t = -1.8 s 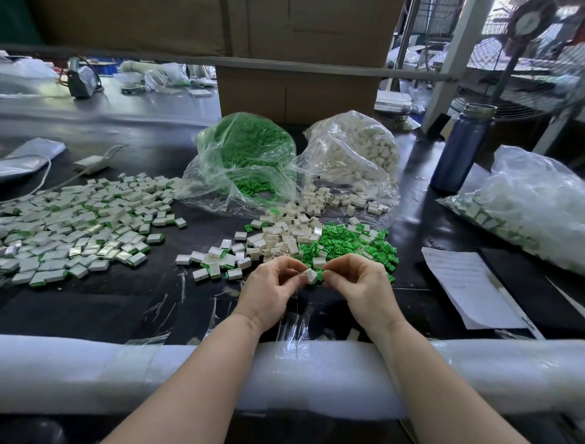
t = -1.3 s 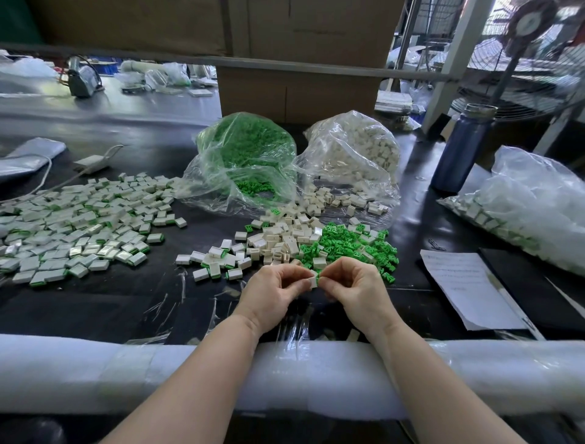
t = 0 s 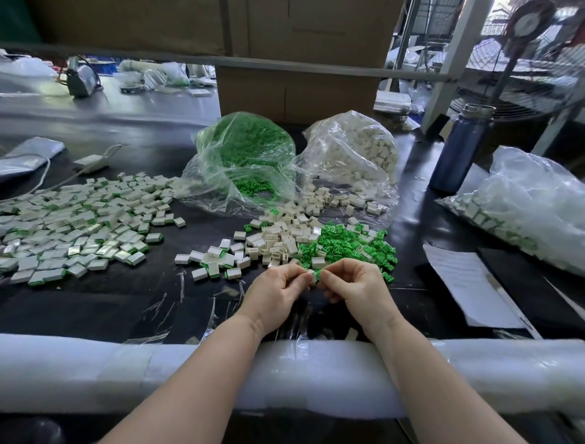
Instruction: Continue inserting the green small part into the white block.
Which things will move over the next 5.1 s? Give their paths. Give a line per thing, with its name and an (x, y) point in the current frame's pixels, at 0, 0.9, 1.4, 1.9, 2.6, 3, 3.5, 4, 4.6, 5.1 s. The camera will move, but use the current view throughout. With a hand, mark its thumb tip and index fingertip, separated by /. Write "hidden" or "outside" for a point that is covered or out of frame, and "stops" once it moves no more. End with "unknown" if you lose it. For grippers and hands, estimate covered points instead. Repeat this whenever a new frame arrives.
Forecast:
left hand: (312, 275)/(318, 283) (315, 281)/(315, 274) (312, 277)/(316, 277) (312, 284)/(313, 288) (314, 283)/(316, 287) (316, 280)/(320, 279) (317, 282)/(319, 280) (317, 280)/(319, 276) (327, 288)/(327, 280) (325, 290)/(329, 286)
right hand: (317, 274)/(318, 277) (314, 280)/(315, 274) (317, 272)/(318, 278) (313, 279)/(316, 287) (313, 279)/(315, 287) (310, 277)/(316, 281) (310, 276)/(315, 280) (313, 268)/(309, 267) (306, 277)/(302, 283) (307, 279)/(302, 281)

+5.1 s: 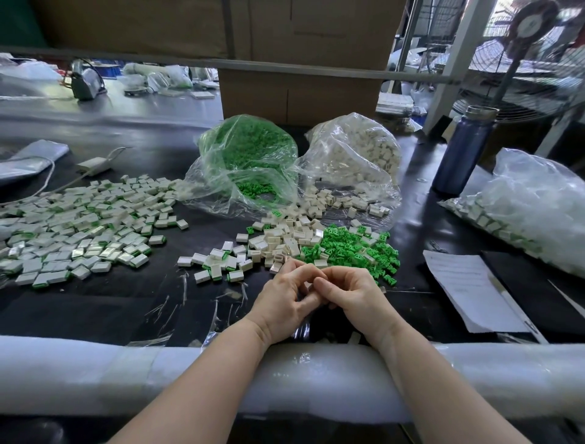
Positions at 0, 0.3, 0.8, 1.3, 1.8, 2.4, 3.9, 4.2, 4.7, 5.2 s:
white plastic block: hidden hidden hidden (313, 279) (313, 277) hidden (214, 279) stops
white plastic block: (309, 280) (309, 280) (309, 280) (309, 280) (309, 280) (309, 280) (309, 280) (321, 299) (311, 277) (316, 281)
left hand: (327, 293)/(331, 289) (325, 295)/(330, 288) (325, 295)/(327, 289) (319, 279)/(320, 277) (315, 277)/(314, 273) (260, 262)/(242, 244) (314, 285)/(316, 272) (326, 292)/(328, 278) (312, 276)/(313, 273) (315, 280)/(315, 278)
right hand: (310, 282)/(304, 284) (311, 280)/(304, 286) (312, 281)/(309, 292) (318, 273)/(316, 268) (320, 269)/(324, 275) (343, 266)/(346, 272) (325, 277)/(325, 274) (326, 278)/(328, 275) (324, 276)/(326, 273) (317, 280)/(319, 281)

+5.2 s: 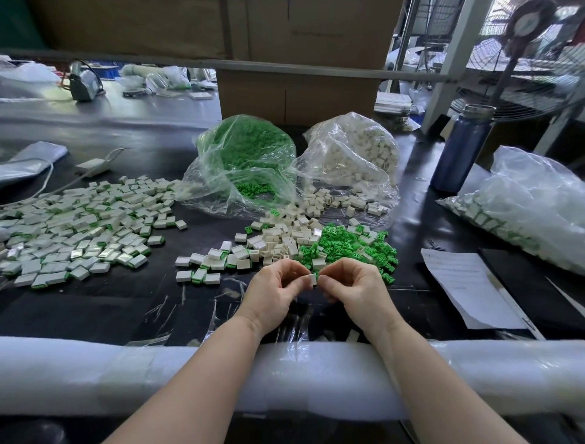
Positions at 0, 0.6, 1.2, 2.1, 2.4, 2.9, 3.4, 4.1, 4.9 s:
left hand: (313, 278)/(313, 277) (311, 284)/(320, 283) (313, 280)/(325, 278) (312, 281)/(317, 288) (315, 284)/(316, 291) (316, 280)/(321, 281) (316, 283)/(320, 278) (318, 293)/(327, 287) (320, 294)/(328, 290)
right hand: (315, 279)/(318, 280) (314, 288)/(319, 281) (314, 283)/(318, 279) (315, 282)/(318, 287) (311, 287)/(317, 292) (311, 281)/(317, 283) (307, 272)/(301, 285) (310, 282)/(305, 289) (312, 283)/(306, 292)

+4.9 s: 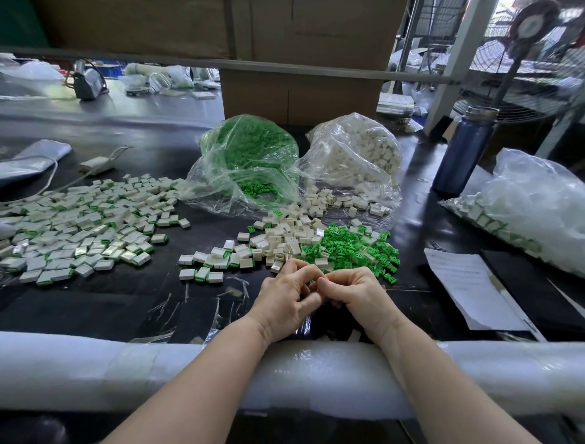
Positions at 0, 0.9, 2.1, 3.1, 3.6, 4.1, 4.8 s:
left hand: (323, 294)/(330, 289) (322, 294)/(329, 289) (320, 293)/(328, 288) (321, 295)/(328, 288) (322, 294)/(328, 289) (326, 285)/(328, 283) (313, 272)/(317, 267)

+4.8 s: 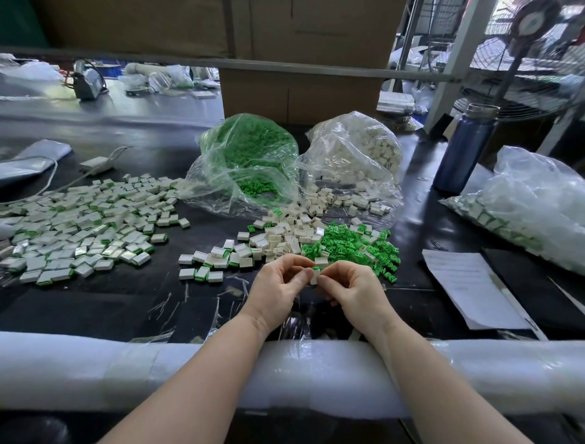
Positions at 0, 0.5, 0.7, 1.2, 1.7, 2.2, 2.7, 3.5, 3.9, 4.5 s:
white plastic block: (314, 277) (312, 279) (311, 280) (282, 277) (253, 275) (225, 272) stops
left hand: (313, 271)/(317, 266) (309, 272)/(311, 270) (311, 275)/(314, 266) (260, 260)/(247, 245) (267, 265)/(258, 247) (281, 263)/(276, 263) (282, 262)/(269, 263) (311, 277)/(311, 272) (311, 275)/(305, 268) (313, 276)/(315, 277)
right hand: (314, 277)/(315, 282) (314, 278)/(316, 281) (311, 279)/(313, 280) (336, 267)/(332, 268) (328, 273)/(321, 268) (309, 284)/(314, 279) (314, 279)/(323, 276) (323, 274)/(322, 271) (321, 275)/(323, 272) (315, 281)/(315, 281)

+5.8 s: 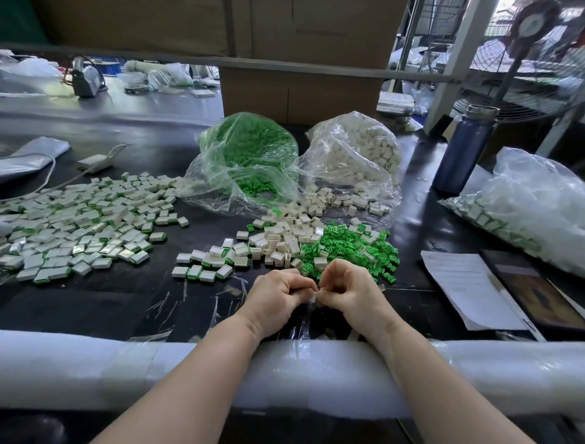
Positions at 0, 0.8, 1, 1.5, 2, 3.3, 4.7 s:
white plastic block: (314, 296) (311, 275) (310, 276) (312, 288) (311, 283) (315, 285) hidden
left hand: (313, 291)/(321, 291) (315, 276)/(317, 275) (312, 273)/(314, 278) (314, 284)/(314, 290) (320, 290)/(314, 278) (316, 280)/(318, 279) (322, 288)/(328, 281)
right hand: (314, 297)/(322, 287) (318, 273)/(318, 276) (316, 275)/(318, 279) (314, 286)/(318, 292) (318, 281)/(320, 277) (312, 281)/(317, 288) (308, 279)/(303, 282)

